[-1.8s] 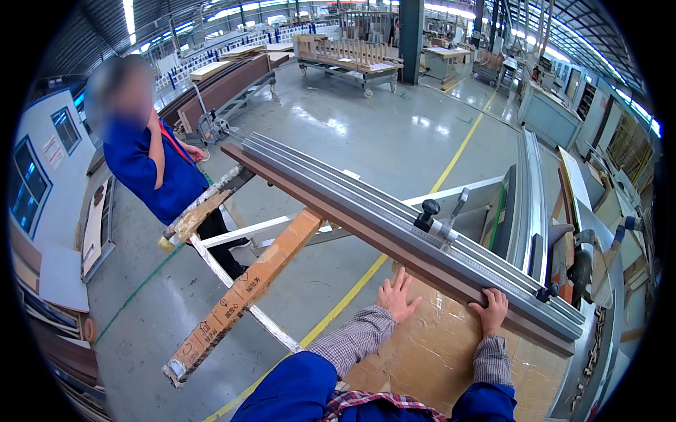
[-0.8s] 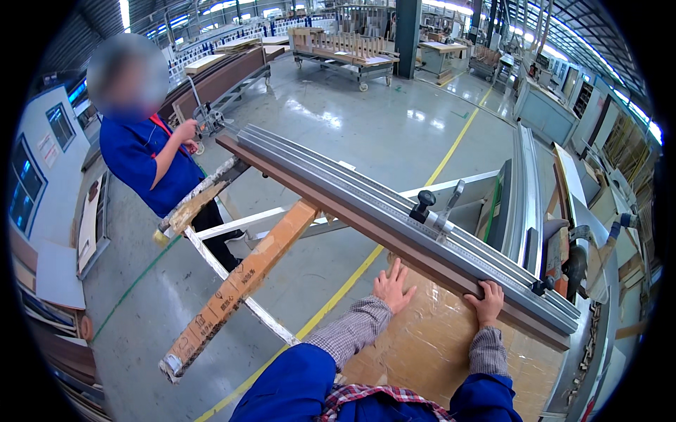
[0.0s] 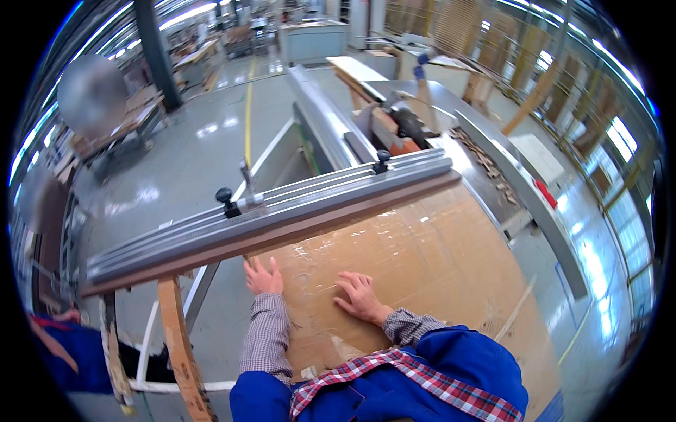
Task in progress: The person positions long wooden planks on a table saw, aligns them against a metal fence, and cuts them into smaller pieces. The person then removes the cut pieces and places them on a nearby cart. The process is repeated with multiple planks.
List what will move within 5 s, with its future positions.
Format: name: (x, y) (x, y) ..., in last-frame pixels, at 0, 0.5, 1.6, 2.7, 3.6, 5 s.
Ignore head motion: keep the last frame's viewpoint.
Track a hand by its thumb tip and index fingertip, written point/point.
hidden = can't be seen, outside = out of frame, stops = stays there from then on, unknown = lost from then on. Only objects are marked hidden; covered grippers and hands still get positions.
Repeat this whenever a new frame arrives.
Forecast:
thin wooden push stick: (514, 312) (498, 340) (488, 186) (471, 148) (467, 145) (480, 180)
left hand: (272, 261)/(254, 258) (275, 262)/(260, 257) (287, 274)/(269, 266) (278, 285)/(263, 275) (275, 289)/(261, 278) (290, 286)/(276, 276)
right hand: (336, 301)/(336, 283) (473, 352)/(492, 352) (493, 225)/(496, 214) (475, 165)/(475, 161) (474, 160)/(473, 153) (483, 200)/(484, 194)

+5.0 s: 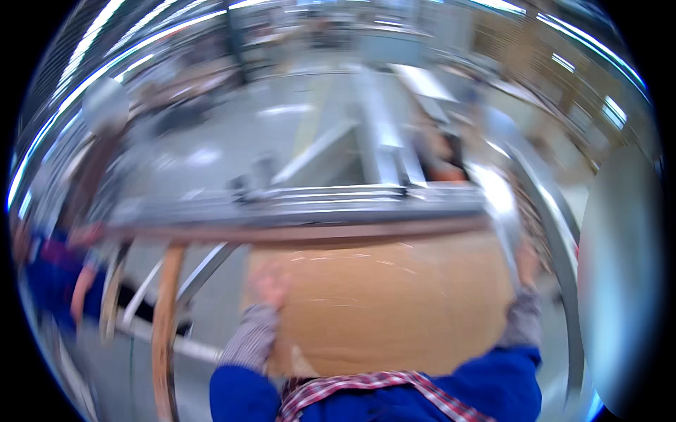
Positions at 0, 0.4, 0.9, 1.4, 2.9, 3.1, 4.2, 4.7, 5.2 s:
thin wooden push stick: (520, 230) (531, 321) (521, 258) (513, 190) (507, 176) hidden hidden hidden hidden
left hand: (286, 280)/(276, 267) (275, 268)/(263, 256) (273, 268)/(262, 254) (265, 271)/(258, 259) (266, 281)/(256, 271) (295, 278)/(280, 265) (55, 300)/(58, 306) (177, 350)/(172, 350) (177, 354)/(168, 353)
right hand: (518, 252)/(521, 245) (501, 370)/(511, 362) (504, 301)/(512, 292) (508, 224)/(510, 211) (505, 196)/(503, 196) (505, 213)/(505, 207) (368, 297)/(375, 286) (382, 296)/(390, 286) (375, 302)/(382, 300)

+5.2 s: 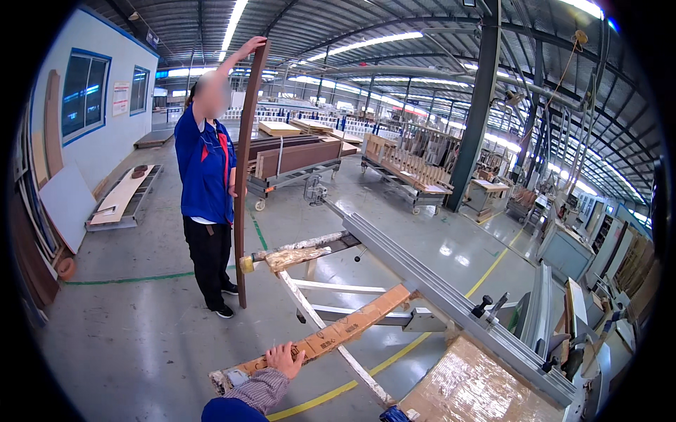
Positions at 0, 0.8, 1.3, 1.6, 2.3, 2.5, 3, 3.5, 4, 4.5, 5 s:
left hand: (303, 354)/(290, 343) (309, 357)/(296, 345) (302, 357)/(289, 343) (301, 357)/(288, 344) (300, 355)/(285, 342) (298, 356)/(283, 342) (284, 355)/(271, 342) (293, 353)/(282, 336) (298, 349)/(286, 331) (297, 359)/(286, 341) (300, 366)/(280, 345)

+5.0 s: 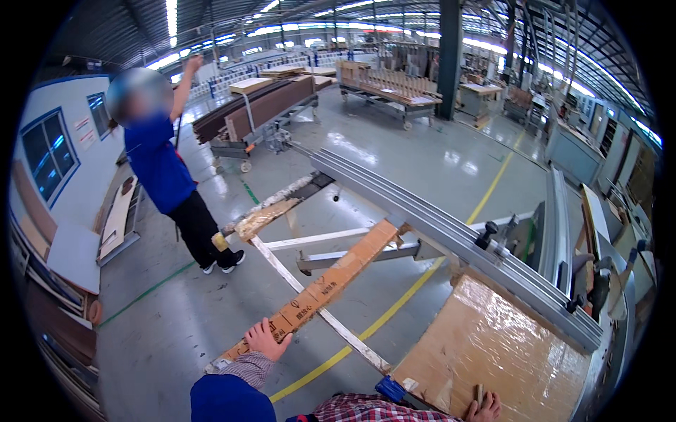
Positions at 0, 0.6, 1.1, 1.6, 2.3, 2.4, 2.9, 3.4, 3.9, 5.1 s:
left hand: (289, 338)/(264, 320) (292, 337)/(266, 320) (293, 337)/(268, 320) (297, 335)/(272, 319) (299, 332)/(272, 314) (299, 331)/(273, 313) (267, 335)/(252, 324) (262, 331)/(250, 322) (261, 328)/(250, 320) (267, 333)/(256, 325)
right hand: (478, 403)/(489, 389) (474, 402)/(484, 387) (478, 401)/(487, 387) (479, 400)/(488, 386) (480, 393)/(489, 378) (481, 395)/(490, 380) (465, 405)/(492, 390) (456, 405)/(486, 387) (458, 402)/(485, 387) (467, 402)/(490, 387)

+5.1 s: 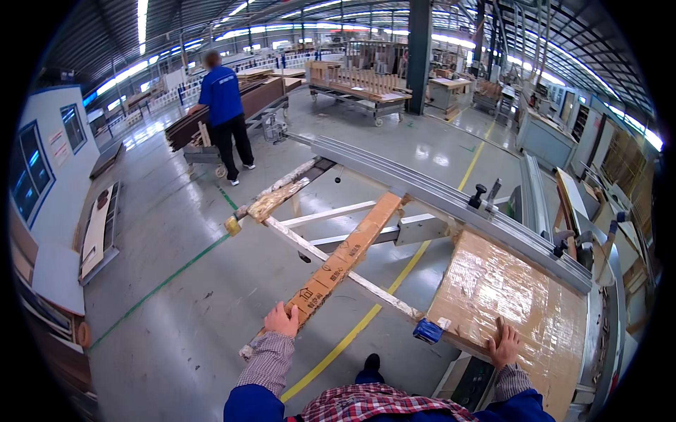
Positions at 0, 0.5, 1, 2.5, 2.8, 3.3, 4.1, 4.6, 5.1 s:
left hand: (294, 308)/(280, 304) (296, 308)/(282, 304) (295, 308)/(282, 304) (296, 307)/(282, 302) (297, 310)/(283, 305) (300, 316)/(295, 310) (213, 341)/(213, 334) (179, 262)/(179, 259) (172, 209)/(172, 204)

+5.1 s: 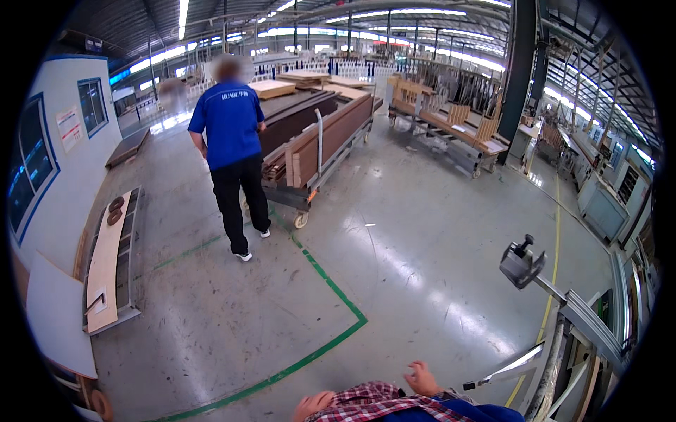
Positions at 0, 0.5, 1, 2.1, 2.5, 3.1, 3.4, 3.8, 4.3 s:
long dark brown wooden plank: hidden hidden (269, 65) (269, 65) (269, 65) (383, 150) (341, 203) (307, 230) (498, 393)
left hand: (336, 403)/(332, 393) (311, 312)/(308, 308) (298, 264)/(299, 268) (272, 254)/(274, 257) (267, 212)/(267, 208) (255, 128)/(258, 116) (263, 171)/(271, 161) (283, 233)/(295, 215) (329, 298)/(344, 288)
right hand: (405, 377)/(411, 368) (390, 333)/(398, 332) (364, 257)/(370, 254) (325, 291)/(332, 293) (322, 269)/(330, 271) (342, 256)/(349, 259) (382, 217)/(405, 212) (408, 331)/(422, 315) (476, 385)/(483, 373)

